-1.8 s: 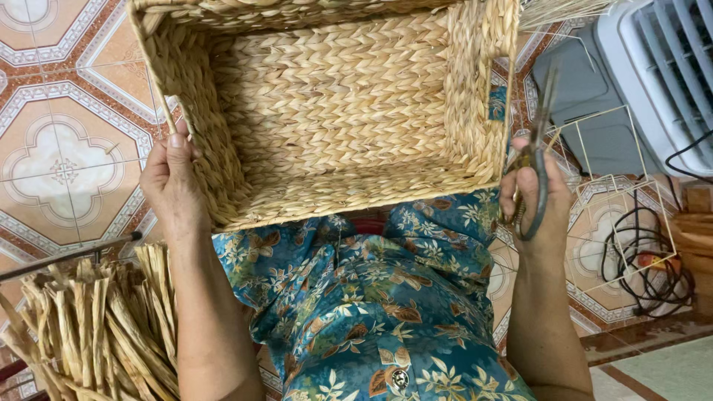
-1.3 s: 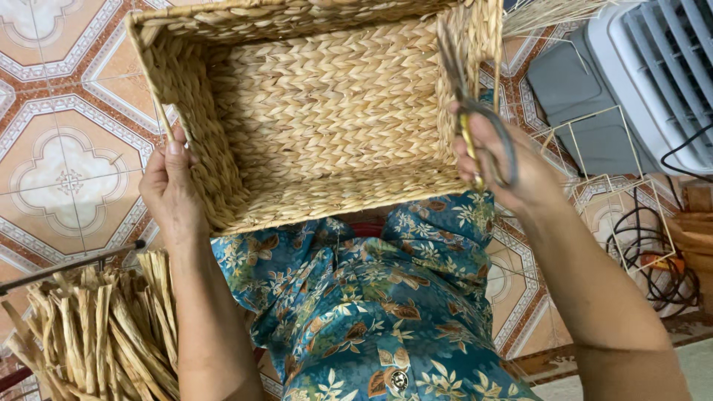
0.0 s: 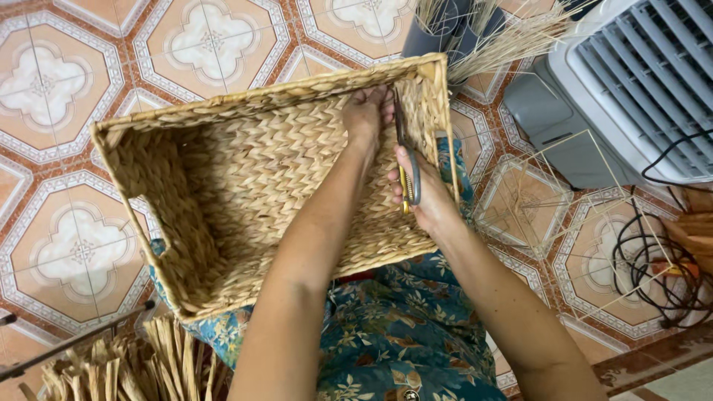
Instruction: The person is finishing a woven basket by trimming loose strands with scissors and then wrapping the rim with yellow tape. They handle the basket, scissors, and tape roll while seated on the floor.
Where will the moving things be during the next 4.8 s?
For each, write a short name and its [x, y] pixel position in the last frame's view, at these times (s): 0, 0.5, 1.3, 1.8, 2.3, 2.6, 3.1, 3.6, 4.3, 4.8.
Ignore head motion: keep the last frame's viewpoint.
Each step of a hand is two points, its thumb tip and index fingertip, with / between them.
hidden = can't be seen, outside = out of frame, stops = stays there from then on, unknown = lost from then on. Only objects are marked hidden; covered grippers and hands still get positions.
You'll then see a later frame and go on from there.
woven rectangular basket: [284, 184] [278, 185] [280, 187] [309, 184] [290, 181] [294, 181] [300, 181] [304, 190] [303, 194] [293, 199]
metal scissors: [403, 147] [393, 149] [393, 142] [443, 174] [463, 182] [462, 238] [448, 259] [444, 256] [437, 248] [439, 249]
left hand: [381, 86]/[385, 91] [376, 95]/[375, 97] [370, 98]/[369, 100] [300, 131]/[310, 133] [128, 224]/[115, 204] [129, 245]/[115, 230] [345, 217]/[349, 202] [393, 219]/[397, 216] [396, 212]/[411, 203] [368, 178]/[366, 174]
right hand: [400, 151]/[393, 153] [384, 144]/[381, 147] [384, 147]/[385, 136] [439, 202]/[428, 168] [469, 230]/[440, 183] [466, 270]/[462, 223] [459, 290]/[452, 246] [457, 293]/[454, 245] [447, 280]/[445, 235] [452, 281]/[446, 237]

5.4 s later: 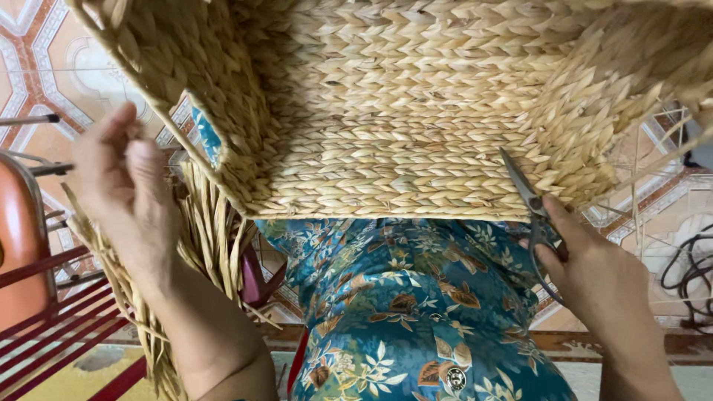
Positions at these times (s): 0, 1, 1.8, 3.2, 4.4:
woven rectangular basket: [396, 78] [379, 72] [371, 75] [424, 84] [413, 85]
metal scissors: [535, 212] [421, 147] [405, 145] [528, 203] [531, 206]
left hand: [142, 143]/[133, 117] [218, 145]/[176, 109] [221, 144]/[187, 110] [199, 154]/[149, 117] [201, 130]/[139, 100]
right hand: [536, 249]/[547, 197] [427, 173]/[429, 141] [414, 165]/[407, 138] [529, 236]/[523, 183] [522, 237]/[537, 191]

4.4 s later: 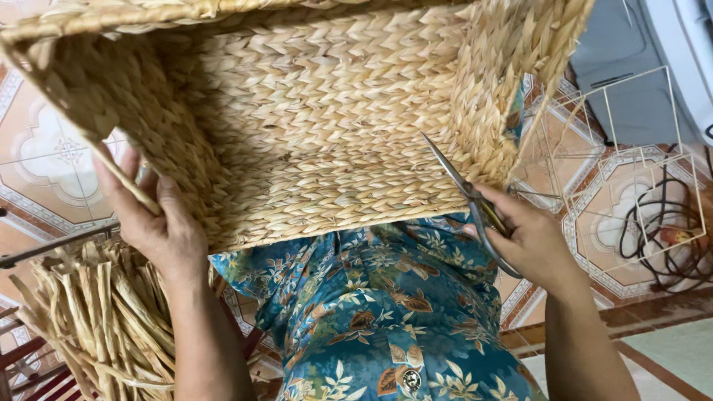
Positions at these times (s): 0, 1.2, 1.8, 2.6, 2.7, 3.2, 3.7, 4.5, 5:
woven rectangular basket: [317, 111] [309, 112] outside outside outside outside outside stops
metal scissors: [474, 200] [466, 202] [526, 39] [406, 35] [405, 36] [403, 34] [414, 19] [625, 223] [594, 209]
left hand: [159, 175]/[96, 155] [123, 118]/[152, 135] outside outside outside outside [254, 68]/[263, 56] [228, 139]/[237, 133] [405, 110]/[416, 99]
right hand: [470, 230]/[476, 187] [457, 221]/[466, 183] [480, 86]/[483, 49] [387, 73]/[389, 54] [386, 72]/[390, 52] [383, 71]/[387, 46] [384, 62]/[379, 41] [588, 214]/[620, 206] [557, 214]/[589, 206]

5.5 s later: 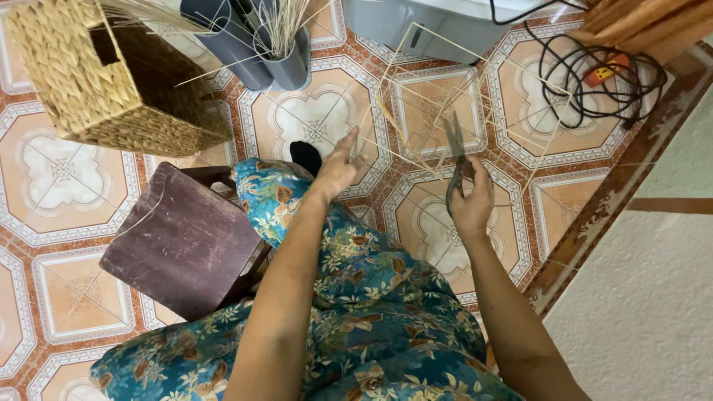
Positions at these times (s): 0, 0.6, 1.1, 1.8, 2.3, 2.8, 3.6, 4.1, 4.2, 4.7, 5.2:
metal scissors: [459, 162] [425, 179] [486, 151] [472, 141] [476, 151] [491, 167] stops
wire basket frame: [429, 98] [421, 122] [330, 119] outside outside outside [174, 249] [166, 228] [160, 235] [157, 245] [163, 227]
loose dried straw strand: [394, 125] [409, 118] [376, 129] [94, 373] outside outside [126, 312] [152, 310] [151, 312] [164, 316] [188, 310]
left hand: [366, 157]/[355, 127] [370, 152]/[360, 161] [295, 152]/[301, 178] outside outside outside [141, 314]/[147, 298] [172, 306]/[190, 300] [173, 307]/[187, 300] [167, 316]/[175, 304] [207, 298]/[215, 288]
right hand: [455, 186]/[470, 158] [436, 197]/[433, 171] [486, 168]/[501, 146] [465, 155]/[489, 130] [473, 130]/[488, 109] [248, 177]/[224, 157] [273, 138]/[264, 138] [275, 145]/[265, 139] [272, 146]/[261, 140] [254, 148]/[247, 144] [256, 144]/[248, 144]

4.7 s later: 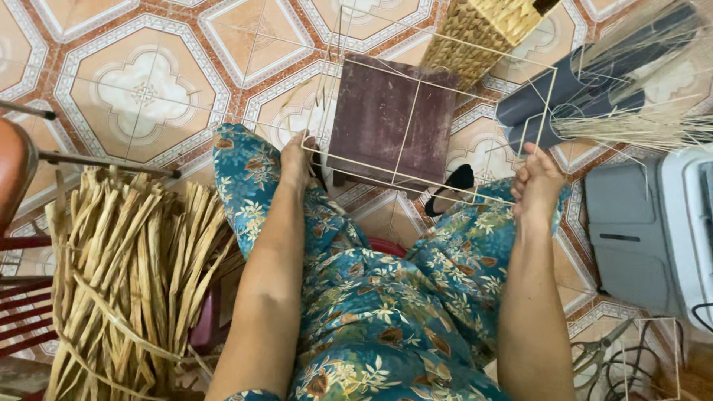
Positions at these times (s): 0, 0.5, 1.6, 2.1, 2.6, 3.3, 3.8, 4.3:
wire basket frame: [423, 111] [435, 108] [443, 131] [439, 135] [438, 131] [438, 127] [442, 127] [437, 130]
loose dried straw strand: [305, 125] [311, 141] [367, 204] hidden hidden hidden hidden hidden
left hand: [301, 126]/[310, 127] [324, 151]/[333, 154] [367, 213]/[379, 223] [218, 160]/[228, 158] [262, 187]/[273, 191] [267, 199]/[278, 203] stops
right hand: [531, 155]/[526, 146] [539, 157]/[531, 148] [537, 172]/[536, 159] [529, 188]/[540, 170] stops

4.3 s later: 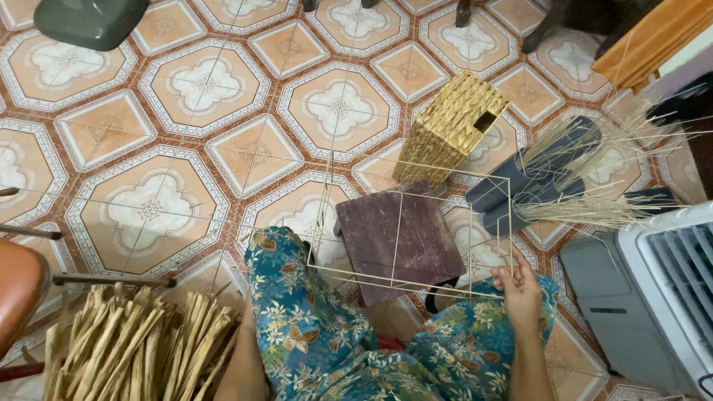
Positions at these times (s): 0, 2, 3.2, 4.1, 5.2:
yellow tape roll: hidden hidden [410, 253] [438, 272] [414, 288]
left hand: [261, 302]/[270, 304] [49, 251]/[47, 243] [366, 280]/[377, 253] [414, 328]/[419, 281] [394, 313]/[407, 274]
right hand: [502, 269]/[512, 249] [567, 291]/[551, 291] [547, 311]/[548, 303] [435, 314]/[438, 292] [437, 278]/[427, 257]

